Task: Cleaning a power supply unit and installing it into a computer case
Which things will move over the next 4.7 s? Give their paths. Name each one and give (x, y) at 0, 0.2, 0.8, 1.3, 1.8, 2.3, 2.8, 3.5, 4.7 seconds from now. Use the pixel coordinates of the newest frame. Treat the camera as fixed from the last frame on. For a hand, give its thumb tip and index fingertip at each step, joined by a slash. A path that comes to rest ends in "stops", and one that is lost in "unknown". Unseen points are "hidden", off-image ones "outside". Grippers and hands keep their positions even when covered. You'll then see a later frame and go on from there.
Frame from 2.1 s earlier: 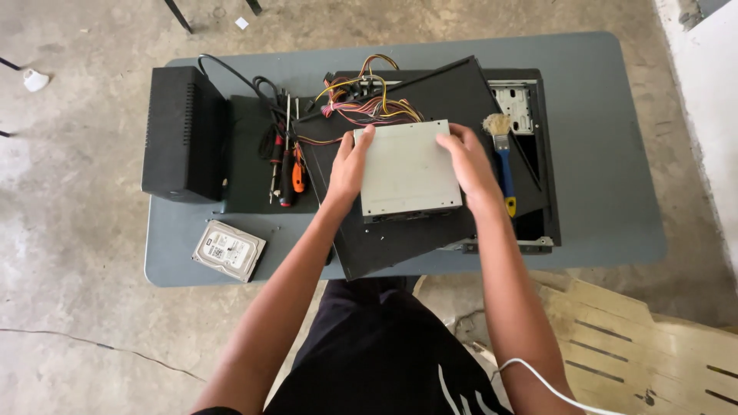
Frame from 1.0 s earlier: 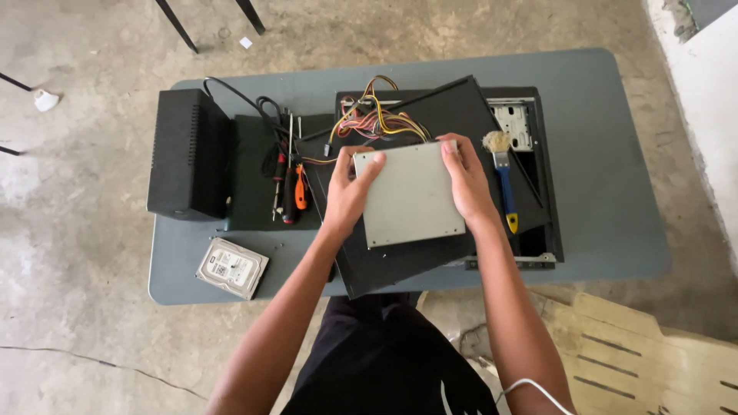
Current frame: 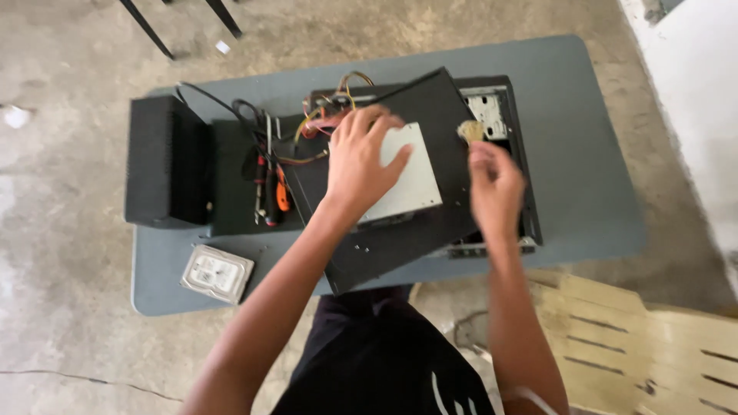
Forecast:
long screwdriver with orange and black handle: (300, 250) (300, 250) (300, 250) (300, 250) (300, 250) (300, 250) (299, 246) (241, 290) (354, 279)
small screw: hidden (459, 203) (459, 203) hidden hidden hidden hidden hidden (311, 171)
left hand: (408, 151)/(398, 126) (439, 153)/(415, 113) (433, 142)/(413, 117) (422, 266)/(432, 259) (400, 281)/(407, 277) (297, 255)/(293, 256) (324, 270)/(323, 270) (291, 308)/(271, 334) (266, 184)/(287, 167)
right hand: (474, 160)/(473, 146) (479, 188)/(476, 178) (468, 190)/(473, 183) (425, 280)/(421, 274) (405, 288)/(405, 260) (532, 216)/(552, 205) (521, 240)/(543, 230) (565, 228)/(577, 215) (416, 298)/(412, 273)

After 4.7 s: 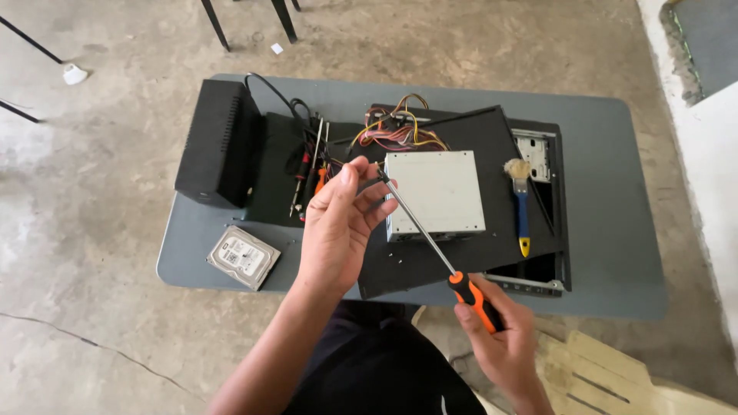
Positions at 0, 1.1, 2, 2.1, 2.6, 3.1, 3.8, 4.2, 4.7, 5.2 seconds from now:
long screwdriver with orange and black handle: (450, 269) (464, 273) (511, 202) (517, 201) (502, 153) (483, 145) (443, 120) (428, 113) (438, 104) (442, 104)
small screw: (379, 172) (377, 184) hidden hidden hidden hidden hidden hidden hidden (401, 157)
left hand: (349, 174)/(367, 162) (370, 176)/(384, 171) (381, 117)/(391, 109) (381, 132)/(386, 110) (400, 170)/(400, 142) (397, 168)/(402, 149) (398, 166)/(400, 152) (398, 166)/(398, 153) (399, 165)/(399, 152) (431, 92)/(432, 73)
right hand: (459, 309)/(456, 285) (469, 306)/(454, 287) (518, 235)/(534, 212) (526, 232)/(542, 209) (517, 157)/(518, 142) (502, 145)/(500, 136) (422, 109)/(435, 79) (413, 91)/(407, 76) (424, 57)/(451, 70) (461, 65)/(449, 62)

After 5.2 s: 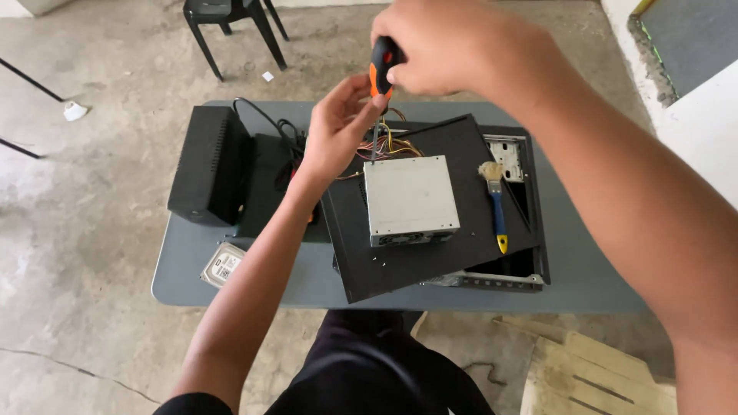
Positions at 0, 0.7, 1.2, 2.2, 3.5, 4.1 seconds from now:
long screwdriver with orange and black handle: (381, 104) (395, 99) (382, 105) (379, 114) (532, 241) (483, 209)
left hand: (384, 99)/(386, 83) (424, 98)/(405, 92) (409, 102)/(391, 108) (354, 110)/(378, 118) (298, 255)/(297, 248) (306, 243)/(308, 236)
right hand: (404, 73)/(396, 72) (367, 54)/(438, 76) (395, 84)/(389, 67) (376, 85)/(401, 73) (510, 263)/(515, 250) (474, 231)/(479, 228)

